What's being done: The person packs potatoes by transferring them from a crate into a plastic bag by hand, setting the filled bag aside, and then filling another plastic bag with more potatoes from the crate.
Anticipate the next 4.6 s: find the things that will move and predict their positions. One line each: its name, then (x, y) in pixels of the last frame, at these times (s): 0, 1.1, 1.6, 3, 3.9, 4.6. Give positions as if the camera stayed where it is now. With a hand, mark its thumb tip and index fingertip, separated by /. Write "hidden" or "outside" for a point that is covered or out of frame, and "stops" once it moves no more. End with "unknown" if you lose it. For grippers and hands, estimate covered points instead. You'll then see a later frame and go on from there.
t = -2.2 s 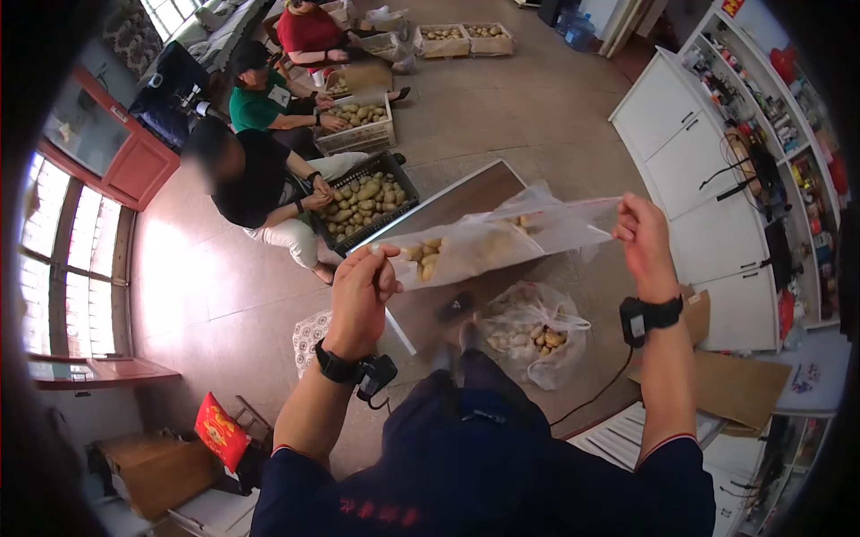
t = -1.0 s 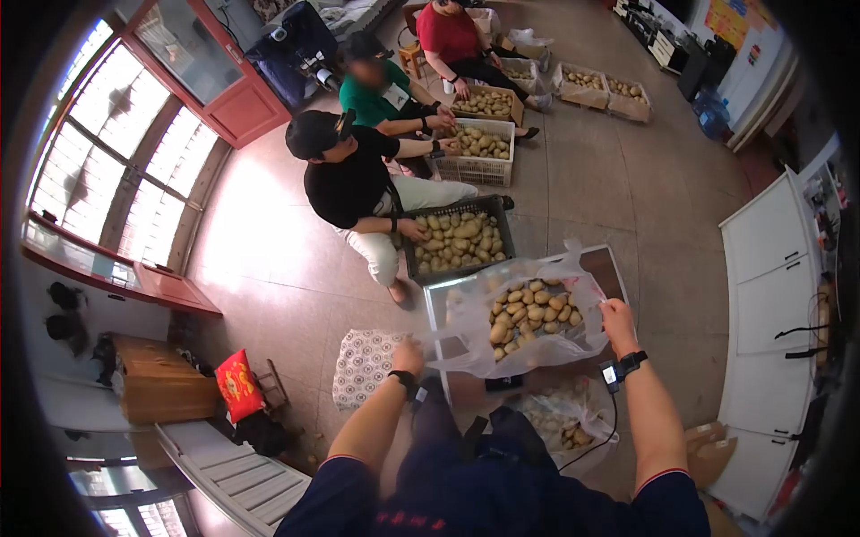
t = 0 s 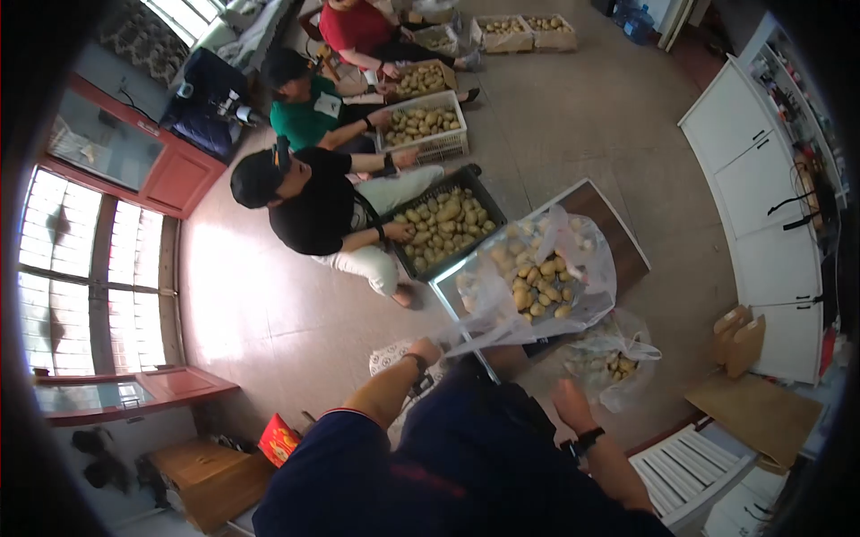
large translucent plastic bag of potatoes: (535, 279) (546, 276) (493, 228) (530, 262) (535, 282) (505, 304)
left hand: (441, 348)/(431, 345) (430, 350)/(429, 346) (390, 308)/(392, 306) (430, 349)/(431, 348) (461, 352)/(460, 351) (440, 370)/(439, 367)
right hand: (557, 391)/(560, 381) (524, 435)/(519, 436) (468, 409)/(469, 417) (437, 368)/(438, 363) (442, 343)/(448, 331) (440, 353)/(441, 349)

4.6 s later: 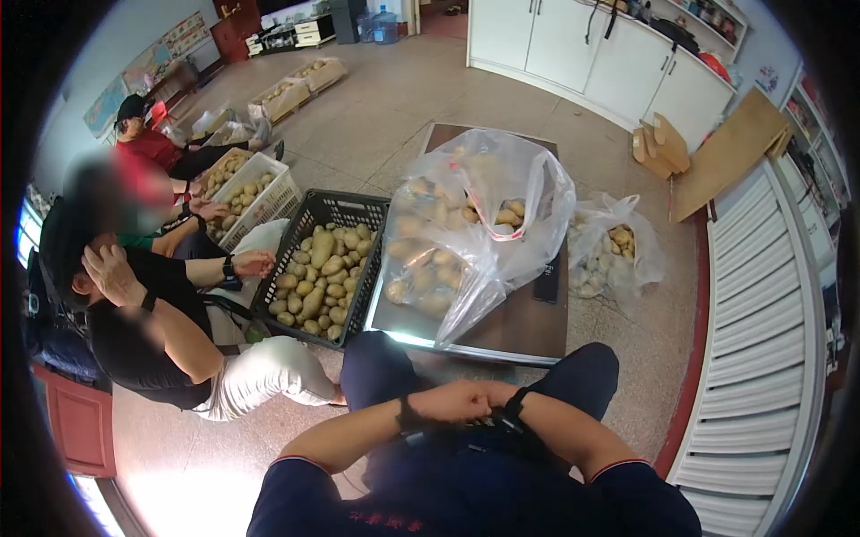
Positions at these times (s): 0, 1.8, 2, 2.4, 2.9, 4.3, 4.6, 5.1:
large translucent plastic bag of potatoes: (477, 228) (438, 232) (439, 232) (435, 224) (444, 218) (439, 228) (446, 218) (461, 235)
left hand: (489, 407)/(481, 408) (454, 308)/(447, 304) (453, 299)/(451, 299) (430, 310)/(430, 306) (427, 292)/(425, 309) (420, 304)/(419, 308) (424, 307)/(426, 304) (425, 300)/(431, 311)
right hand: (459, 403)/(455, 400) (438, 335)/(435, 332) (441, 321)/(440, 303) (414, 245)/(407, 195) (435, 250)/(433, 223) (432, 220)/(431, 200) (416, 225)/(398, 187) (460, 223)/(460, 225)

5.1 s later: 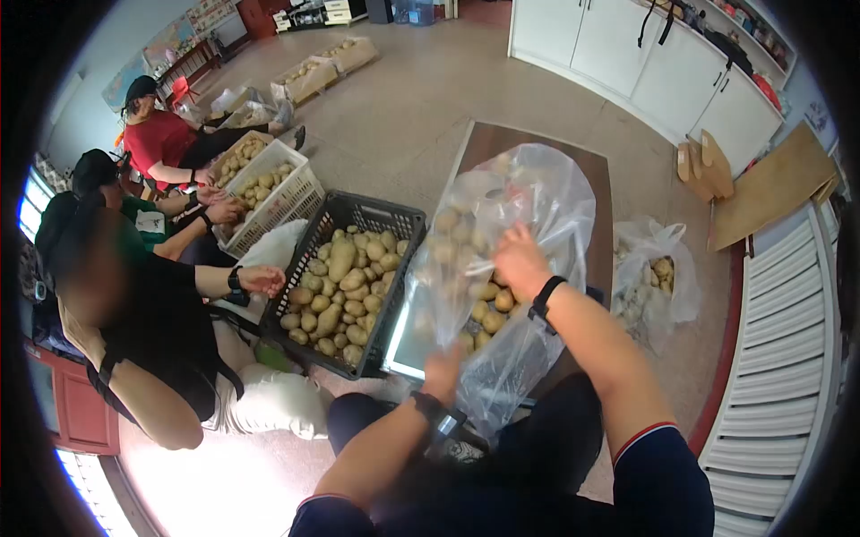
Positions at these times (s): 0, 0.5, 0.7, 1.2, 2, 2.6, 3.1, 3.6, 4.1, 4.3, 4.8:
large translucent plastic bag of potatoes: (504, 275) (513, 290) (508, 290) (507, 300) (501, 286) (486, 287) (493, 296) stops
left hand: (455, 340)/(459, 349) (444, 345)/(459, 361) (440, 352)/(456, 366) (436, 370)/(448, 382) (469, 343)/(469, 320) (407, 292)/(392, 275) (435, 321)/(430, 313) (438, 330)/(436, 323) (445, 326)/(444, 321) stops
right hand: (503, 259)/(503, 260) (554, 253)/(554, 248) (544, 256)/(547, 250) (544, 259)/(545, 257) (536, 238)/(536, 236) (530, 253)/(534, 242) (514, 391)/(513, 377) (567, 376)/(574, 355) (562, 448)/(555, 454) (555, 446)/(549, 452) (559, 472)/(555, 478)

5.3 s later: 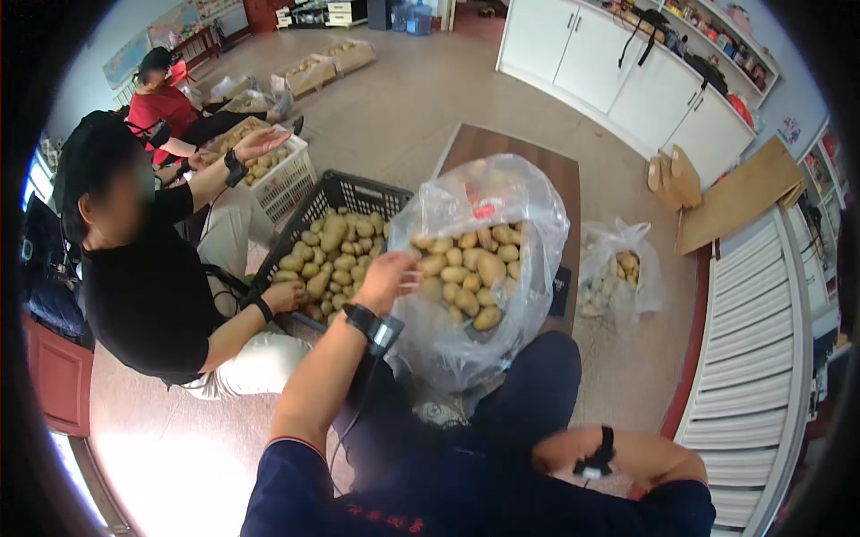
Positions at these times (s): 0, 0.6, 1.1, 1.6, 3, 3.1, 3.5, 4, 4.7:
oval yellow potato: (488, 318) (464, 299) (468, 296) (474, 294) (348, 276) (346, 278) (340, 281) hidden hidden
small yellow potato: hidden hidden hidden hidden (455, 314) (455, 314) (461, 311) (466, 302) (420, 291)
left hand: (412, 254)/(415, 258) (442, 305)/(442, 301) (426, 326)/(421, 327) (442, 297)/(429, 280) (340, 260)/(345, 262) (338, 262)/(341, 265) (334, 272)/(337, 274) (384, 266)/(384, 263) (411, 271)/(419, 275)
right hand: (543, 470)/(543, 471) (464, 312)/(463, 290) (469, 308)/(459, 285) (468, 298)/(478, 279) (456, 322)/(461, 299) (455, 324)/(462, 301) (459, 318)/(469, 302) (462, 305)/(468, 294) (443, 297)/(445, 291)

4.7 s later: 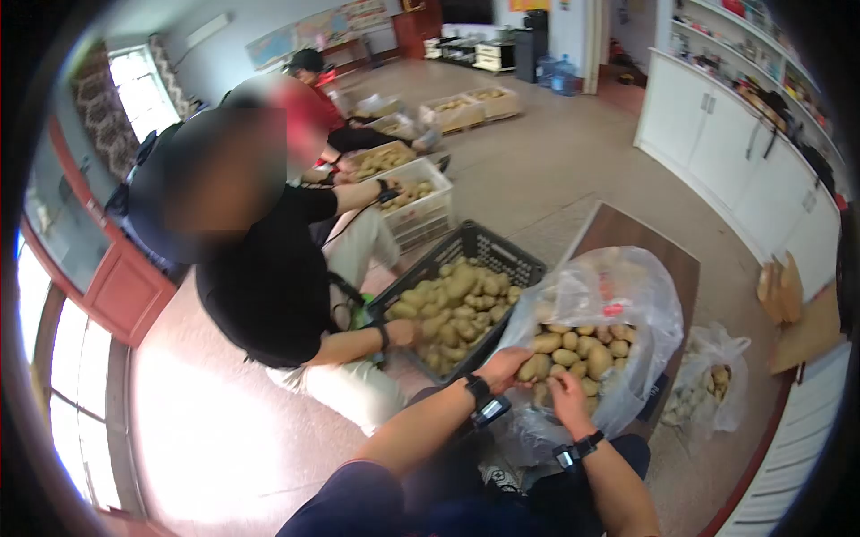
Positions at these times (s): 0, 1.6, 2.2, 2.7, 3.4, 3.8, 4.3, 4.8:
large yellow potato: (599, 360) (600, 365) (590, 364) (548, 376) (487, 324) (469, 324) (458, 325) (451, 326)
left hand: (531, 347)/(536, 352) (466, 328)/(463, 326) (495, 319)/(493, 319) (547, 347)/(550, 358) (480, 309)/(480, 308) (469, 322)/(464, 311) (452, 309)/(458, 313) (466, 328)/(449, 323)
right hand: (551, 379)/(554, 374) (595, 370)/(615, 353) (593, 367)/(601, 357) (561, 366)/(554, 365) (572, 395)/(582, 379) (577, 404)/(589, 386) (569, 409)/(583, 393) (559, 416)/(569, 398)

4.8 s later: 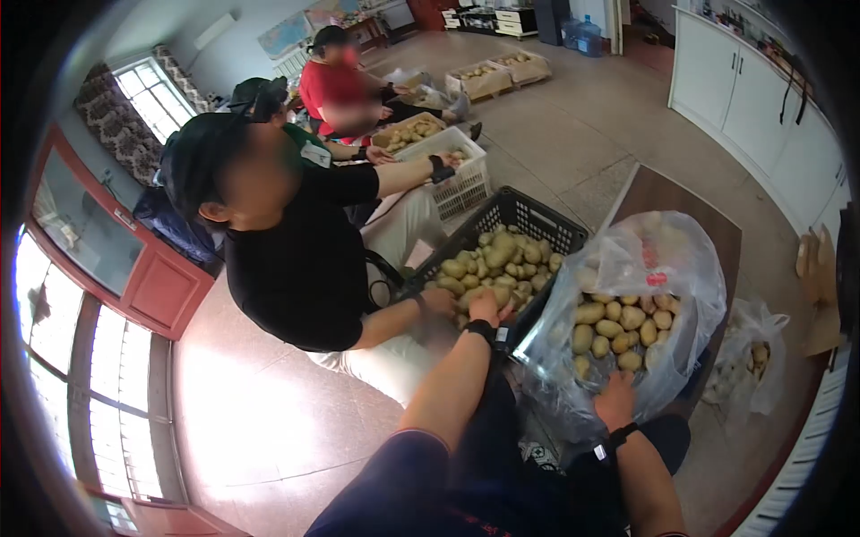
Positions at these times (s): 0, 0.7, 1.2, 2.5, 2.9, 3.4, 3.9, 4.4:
yellow potato: (629, 361) (628, 362) (611, 368) (538, 301) (503, 299) hidden hidden hidden
small yellow potato: (582, 367) (582, 367) (582, 367) (582, 367) (585, 365) (589, 363) (602, 368) (598, 362)
left hand: (507, 299)/(490, 294) (494, 295)/(487, 279) (513, 306)/(509, 297) (540, 303)/(540, 290) (507, 299)/(510, 288) (510, 301)/(502, 304) (496, 293)/(493, 294) (547, 296)/(543, 297)
right hand: (601, 392)/(612, 372) (605, 375)/(611, 362) (604, 370)/(611, 356) (616, 354)/(627, 334) (582, 375)/(584, 355) (590, 380)/(587, 365) (592, 374)/(602, 362) (600, 360)/(600, 355)

